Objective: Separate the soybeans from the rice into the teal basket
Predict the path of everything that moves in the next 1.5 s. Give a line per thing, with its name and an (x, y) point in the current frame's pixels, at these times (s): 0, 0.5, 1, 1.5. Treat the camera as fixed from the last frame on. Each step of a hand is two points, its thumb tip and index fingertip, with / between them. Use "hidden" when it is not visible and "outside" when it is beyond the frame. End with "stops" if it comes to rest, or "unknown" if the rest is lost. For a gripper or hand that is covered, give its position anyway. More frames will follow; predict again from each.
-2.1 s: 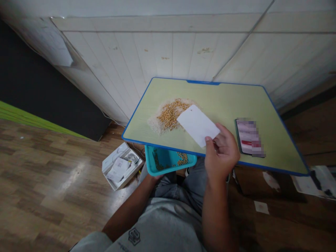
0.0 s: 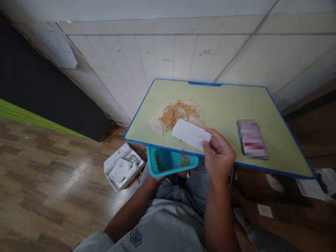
left hand: (163, 147)/(172, 141) (159, 147)/(168, 147) (161, 146)/(173, 142) (164, 148)/(172, 142)
right hand: (202, 141)/(203, 131) (201, 141)/(202, 131) (200, 144)/(201, 133) (204, 143)/(210, 132)

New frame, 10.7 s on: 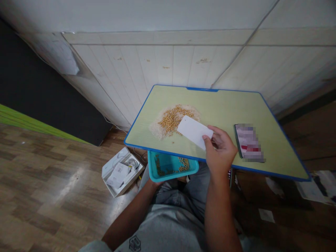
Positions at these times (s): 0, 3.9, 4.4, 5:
white plastic card: (195, 132) (185, 135) (183, 136) (180, 140)
right hand: (204, 135)/(206, 128) (194, 138)/(194, 132) (193, 138)/(193, 132) (190, 141)/(190, 134)

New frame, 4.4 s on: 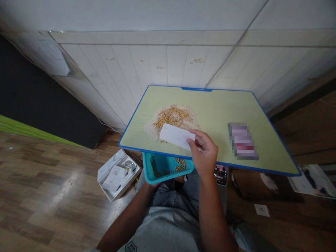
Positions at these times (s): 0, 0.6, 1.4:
white plastic card: (177, 137) (175, 141) (172, 143)

